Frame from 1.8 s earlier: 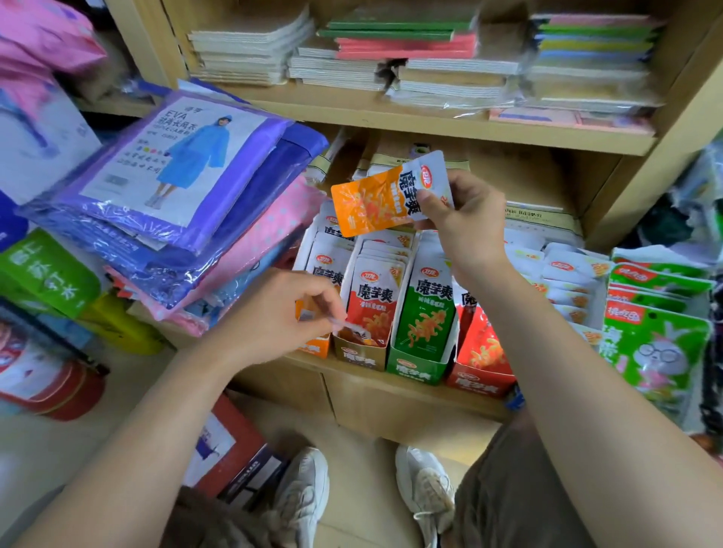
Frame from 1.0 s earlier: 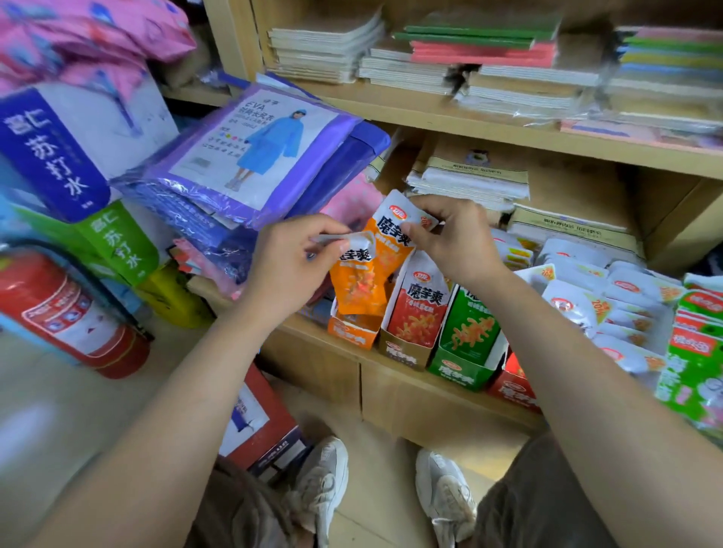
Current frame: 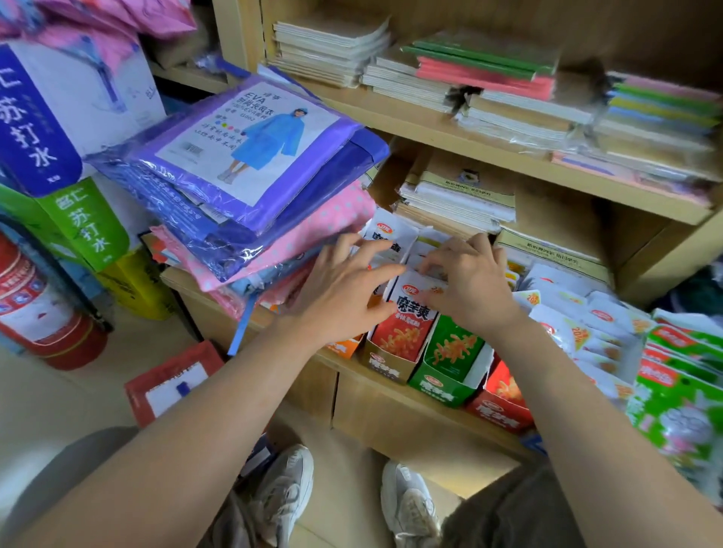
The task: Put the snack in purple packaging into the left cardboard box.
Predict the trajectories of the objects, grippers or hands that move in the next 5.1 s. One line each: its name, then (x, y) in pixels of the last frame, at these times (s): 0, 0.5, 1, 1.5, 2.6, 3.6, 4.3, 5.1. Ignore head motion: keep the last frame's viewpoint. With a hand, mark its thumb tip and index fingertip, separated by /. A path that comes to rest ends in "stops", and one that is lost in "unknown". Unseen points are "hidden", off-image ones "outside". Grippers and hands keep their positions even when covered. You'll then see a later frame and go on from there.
red snack packet: (407, 320) (430, 277) (458, 250) (474, 243) (536, 360) (527, 365) (527, 365) (533, 402)
olive-brown snack packet: hidden (401, 328) (429, 294) (404, 320) (391, 296) (413, 309) stops
left hand: (395, 300)/(405, 261) (383, 268)/(394, 250) (414, 261)/(410, 240) (413, 247)/(410, 247) (392, 289)/(385, 285) (516, 318)/(514, 277) (535, 344)/(535, 316) (521, 393)/(534, 380)
right hand: (416, 295)/(425, 273) (462, 244)/(472, 252) (500, 219)/(505, 228) (510, 220)/(514, 222) (545, 352)/(560, 307) (547, 366)/(566, 315) (587, 334)/(609, 299) (560, 323)/(579, 313)

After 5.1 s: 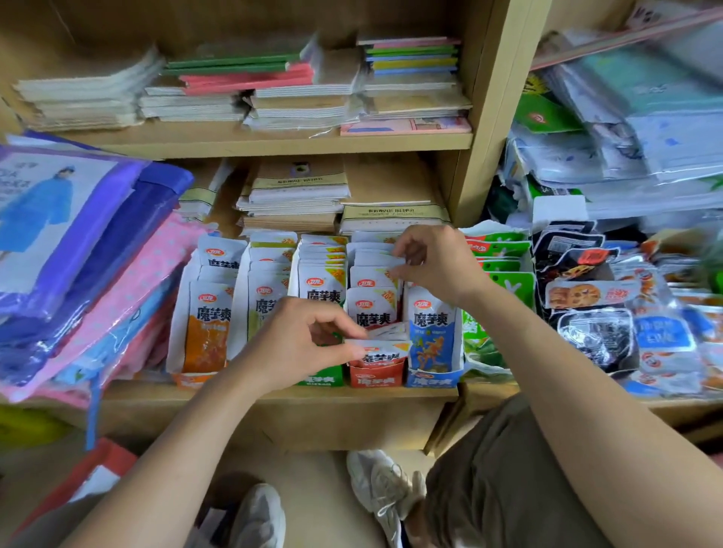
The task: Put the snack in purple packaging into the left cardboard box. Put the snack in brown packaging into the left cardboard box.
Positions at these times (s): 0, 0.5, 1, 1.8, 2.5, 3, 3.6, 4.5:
red snack packet: (378, 353) (382, 334) (381, 333) (367, 308) stops
left hand: (361, 351)/(366, 335) (378, 325)/(374, 283) (372, 320)/(369, 315) (369, 304)/(360, 298) (369, 354)/(371, 326) (362, 319)/(353, 251) (278, 285)/(287, 250) (264, 253)/(258, 249)
right hand: (390, 273)/(398, 259) (404, 269)/(416, 259) (396, 256)/(397, 259) (379, 265)/(374, 224) (368, 285)/(375, 233) (391, 325)/(398, 258) (351, 282)/(353, 250) (320, 273)/(319, 253)

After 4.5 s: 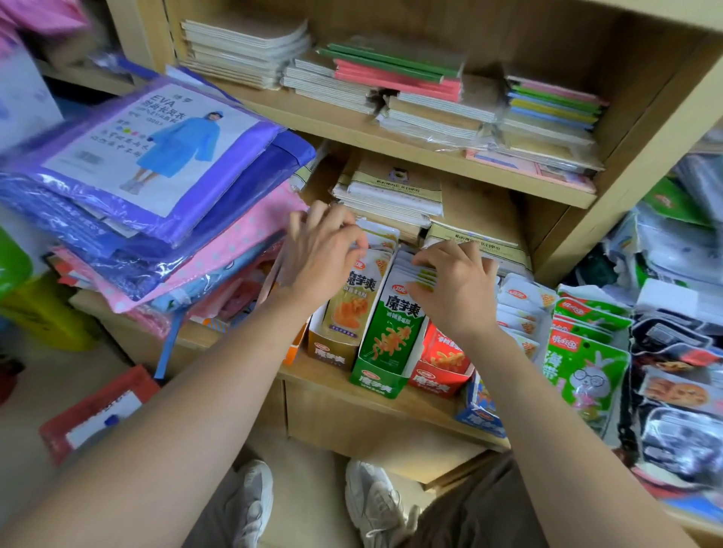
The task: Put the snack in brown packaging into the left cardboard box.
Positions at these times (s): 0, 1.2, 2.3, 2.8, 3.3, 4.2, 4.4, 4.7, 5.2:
left hand: (364, 247)/(359, 242) (298, 252)/(299, 247) (311, 274)/(313, 264) (307, 251)/(303, 249) (308, 243)/(326, 200) (264, 307)/(285, 275) (273, 305)/(289, 273) (291, 291)/(296, 255) (471, 363)/(483, 347)
right hand: (412, 284)/(416, 264) (349, 306)/(354, 260) (350, 306)/(357, 261) (345, 309)/(356, 256) (305, 348)/(307, 307) (334, 242)/(331, 206) (338, 232)/(325, 215) (380, 265)/(375, 243) (576, 390)/(574, 396)

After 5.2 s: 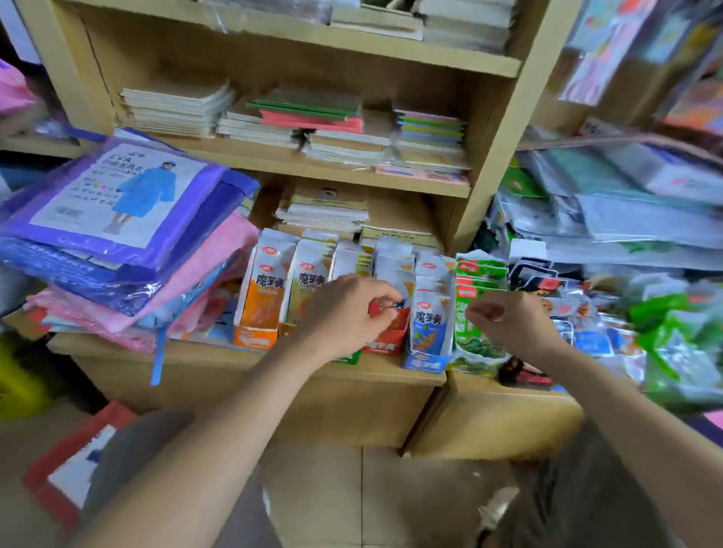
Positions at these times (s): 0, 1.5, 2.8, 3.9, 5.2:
blue snack packet: (428, 328) (432, 339) (432, 331) (433, 298) (435, 306)
left hand: (395, 305)/(402, 295) (444, 341)/(444, 331) (438, 276)/(434, 277) (439, 271)/(433, 263) (437, 276)/(427, 272)
right hand: (472, 316)/(471, 321) (466, 316)/(471, 293) (448, 327)/(450, 326) (454, 279)/(455, 274) (425, 396)/(424, 365)

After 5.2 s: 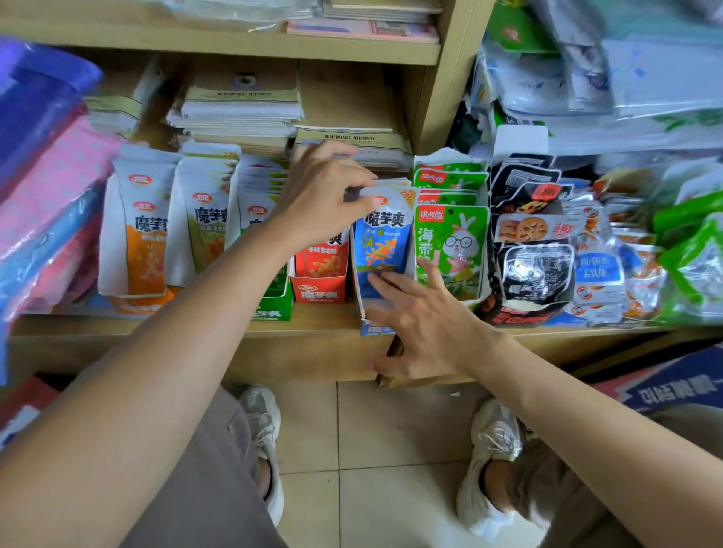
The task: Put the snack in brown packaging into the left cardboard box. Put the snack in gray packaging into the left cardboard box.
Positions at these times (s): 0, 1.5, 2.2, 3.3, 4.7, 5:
blue snack packet: (382, 240) (381, 280) (388, 302) (388, 267) stops
blue cardboard snack box: (381, 303) (389, 330) (392, 328) (380, 296) stops
red snack packet: hidden hidden hidden hidden (447, 247) (444, 199)
green rabbit-print snack packets: (452, 249) (452, 249) (452, 249) (466, 273) (475, 283) (466, 267)
left hand: (380, 196)/(370, 190) (369, 230)/(371, 201) (392, 265)/(393, 212) (430, 214)/(430, 202) (457, 225)/(451, 217) (433, 169)/(436, 164)
right hand: (367, 361)/(373, 314) (399, 275)/(400, 224) (468, 235)/(473, 196) (485, 263)/(488, 253) (487, 290)/(488, 271) (481, 254)/(486, 241)

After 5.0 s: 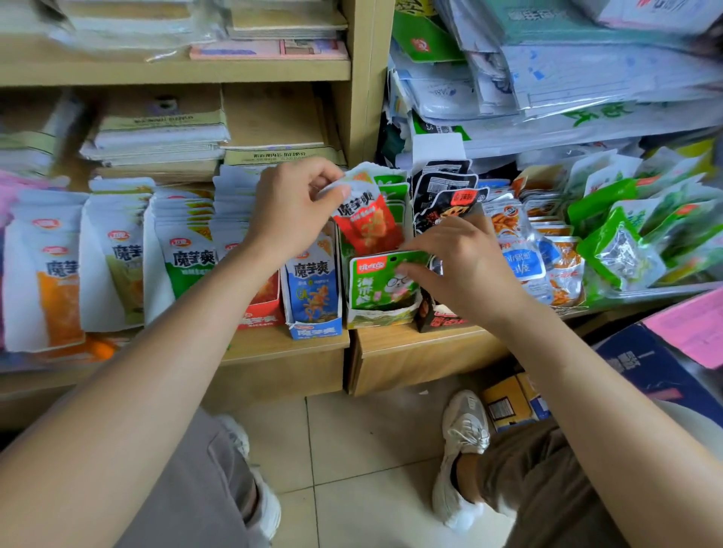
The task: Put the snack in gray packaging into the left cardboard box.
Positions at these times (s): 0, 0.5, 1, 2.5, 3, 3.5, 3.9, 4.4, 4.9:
red snack packet: (364, 214) (243, 211) (247, 274) (233, 261) stops
green rabbit-print snack packets: (386, 280) (376, 271) (376, 268) (375, 288) (381, 288) (382, 278) (378, 255) (376, 256) (373, 239)
green rabbit-print snack packet: hidden hidden hidden (376, 202) (376, 202) (377, 226) (368, 182) (374, 190) hidden
left hand: (346, 187)/(348, 181) (202, 171)/(197, 150) (243, 261)/(243, 240) (365, 244)/(362, 202) (372, 236)/(369, 218) (365, 197)/(359, 195) (352, 175)/(331, 193) (371, 229)/(358, 202) (359, 205)/(352, 191)
right hand: (402, 265)/(408, 251) (376, 244)/(376, 214) (378, 257)/(373, 211) (392, 281)/(397, 279) (402, 277)/(403, 264) (399, 279)/(404, 279) (396, 214)/(406, 214) (397, 208)/(405, 215) (371, 345)/(377, 290)

